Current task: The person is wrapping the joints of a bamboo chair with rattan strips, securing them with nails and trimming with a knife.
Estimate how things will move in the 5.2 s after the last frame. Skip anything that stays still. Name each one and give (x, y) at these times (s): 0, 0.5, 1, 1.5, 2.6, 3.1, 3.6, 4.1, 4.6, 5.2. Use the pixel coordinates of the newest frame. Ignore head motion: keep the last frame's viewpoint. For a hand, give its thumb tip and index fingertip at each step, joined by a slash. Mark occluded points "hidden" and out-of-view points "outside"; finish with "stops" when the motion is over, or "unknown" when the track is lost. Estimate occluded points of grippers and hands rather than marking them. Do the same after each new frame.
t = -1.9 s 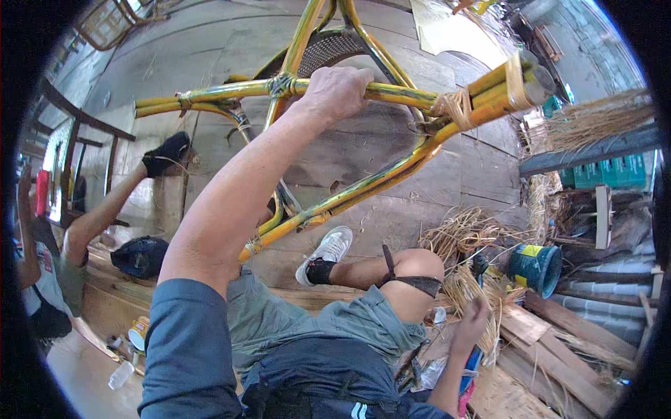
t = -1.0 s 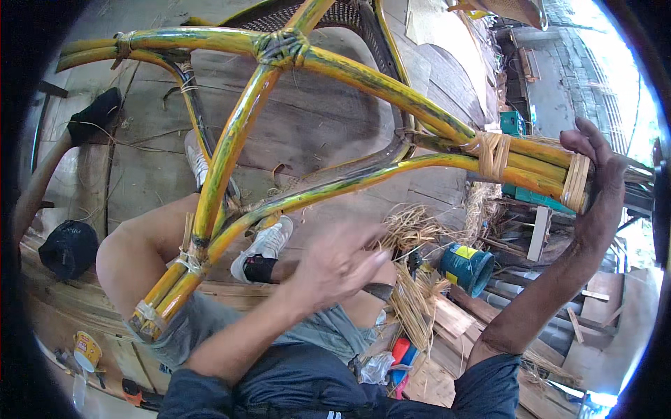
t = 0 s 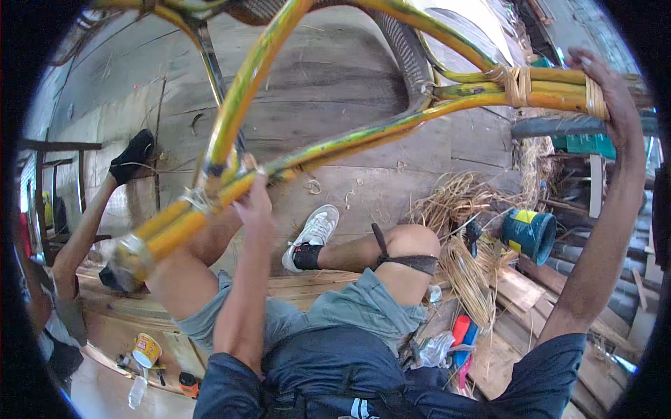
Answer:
yellow bamboo chair: (346, 58) (379, 123) (320, 156) (347, 161) (382, 188) (389, 197) (391, 199) (379, 201) (381, 203) (395, 199)
left hand: (260, 174)/(241, 163) (226, 118)/(219, 109) (217, 153)/(221, 151) (338, 223)/(339, 220) (399, 266)/(403, 269) (395, 262)/(404, 266) (395, 256)/(390, 251) (388, 256)/(388, 247) (390, 259)/(387, 246) (394, 259)/(392, 244)
right hand: (584, 58)/(569, 50) (461, 305)/(464, 285) (429, 304)/(430, 282) (432, 300)/(436, 281) (426, 267)/(428, 259) (414, 258)/(417, 253) (414, 255)/(418, 248) (449, 321)/(449, 319) (420, 265)/(423, 258) (416, 264)/(415, 256)

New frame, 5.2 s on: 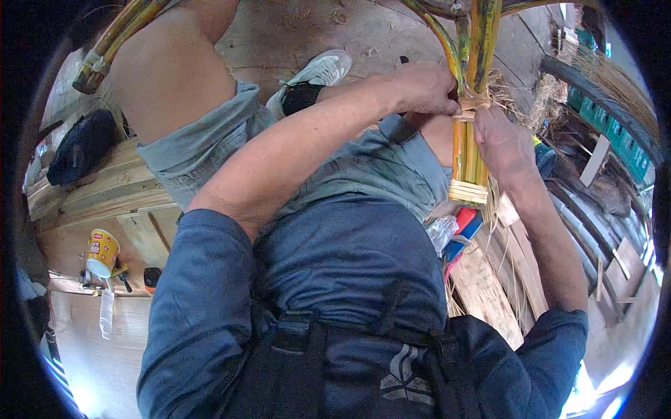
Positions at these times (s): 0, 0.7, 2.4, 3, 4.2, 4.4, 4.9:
yellow bamboo chair: (477, 47) (475, 55) (473, 56) (474, 54) (470, 60) stops
left hand: (457, 111)/(451, 95) (457, 115)/(461, 108) (468, 119)/(455, 109) (471, 111)/(476, 103) (468, 118)/(472, 111) (466, 114)/(475, 108) (471, 110)/(471, 105)

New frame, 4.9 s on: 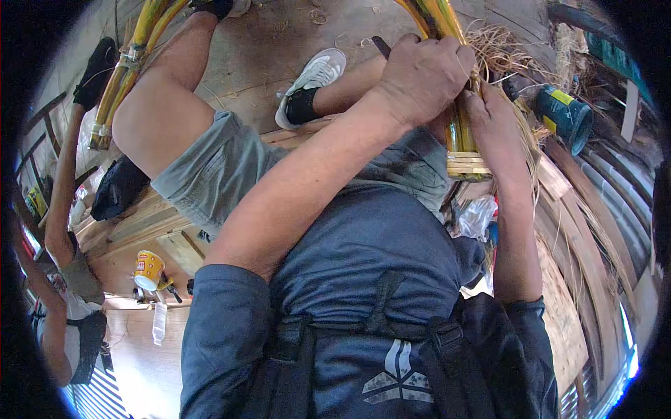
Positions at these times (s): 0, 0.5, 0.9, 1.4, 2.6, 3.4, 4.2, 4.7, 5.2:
yellow bamboo chair: (435, 19) (428, 13) outside outside (429, 14) (432, 21) (427, 18) (400, 4) outside
black-handled scissors: hidden (467, 225) (452, 212) (452, 214) (520, 173) (521, 168) (456, 215) stops
left hand: (456, 72)/(454, 66) (454, 75)/(458, 62) (441, 68)/(441, 50) (426, 84)/(422, 67) (468, 79)/(463, 75) (446, 55)/(452, 67) (455, 72)/(430, 70) (456, 81)/(431, 72) (444, 75)/(421, 70)
right hand: (471, 91)/(471, 88) (525, 116)/(514, 108) (460, 206)/(463, 203) (429, 218)/(432, 213) (498, 91)/(495, 146) (501, 97)/(494, 149) (431, 223)/(430, 215) (434, 214)/(436, 211) (476, 177)/(479, 173)

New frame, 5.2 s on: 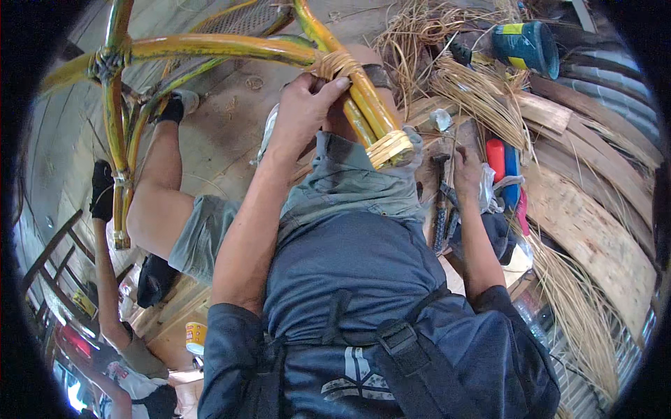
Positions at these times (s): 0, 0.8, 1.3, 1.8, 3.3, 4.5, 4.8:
yellow bamboo chair: (231, 47) (233, 53) (287, 40) (291, 39) (299, 46) (298, 35) (297, 36)
thin rattan strip: hidden hidden (382, 55) (369, 60) hidden hidden hidden
left hand: (342, 83)/(329, 89) (336, 104)/(328, 91) (350, 103)/(340, 86) (355, 103)/(340, 83) (408, 158)/(402, 165) (412, 156)/(409, 136) (414, 157)/(411, 138)
right hand: (457, 151)/(459, 147) (487, 111)/(482, 101) (421, 38)/(416, 27) (407, 41)/(400, 30) (476, 153)/(474, 156) (360, 61)/(342, 24) (364, 54)/(347, 20)

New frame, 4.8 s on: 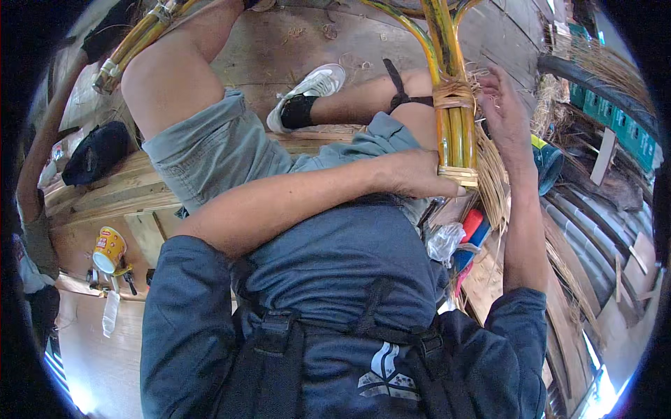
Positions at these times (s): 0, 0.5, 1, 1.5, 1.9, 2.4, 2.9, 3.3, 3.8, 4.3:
yellow bamboo chair: (442, 42) (444, 40) (440, 30) (440, 28) (404, 0) outside outside (411, 8) (435, 30) (441, 40)
left hand: (461, 194)/(450, 176) (459, 196)/(446, 172) (462, 194)/(441, 174) (460, 195)/(446, 175) (457, 195)/(447, 172) (430, 202)/(442, 181) (427, 194)/(428, 172) (435, 186)/(437, 159) (437, 185)/(439, 163) (432, 168)/(423, 168)
right hand: (474, 99)/(484, 67) (469, 90)/(477, 47) (442, 69)/(459, 54) (450, 79)/(459, 55) (475, 91)/(480, 66) (496, 136)/(493, 124) (495, 187)/(487, 178) (478, 177)/(483, 153) stops

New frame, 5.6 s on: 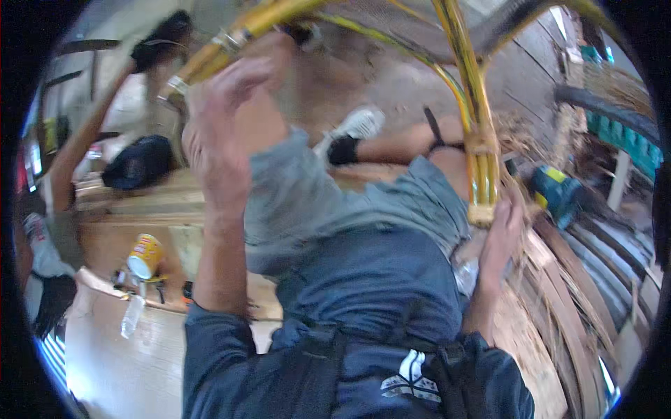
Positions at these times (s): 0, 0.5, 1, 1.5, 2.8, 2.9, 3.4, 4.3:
yellow bamboo chair: (440, 47) outside outside outside outside outside (468, 2) (451, 33)
left hand: (222, 90)/(262, 68) (151, 1)/outside (192, 33)/(211, 35) unknown
right hand: (506, 202)/(509, 190) (518, 197)/(503, 181) (579, 175)/(561, 158) (594, 123)/(583, 118) (496, 133)/(488, 136) (473, 135)/(471, 134) (477, 167)/(474, 162) (543, 158)/(551, 159)

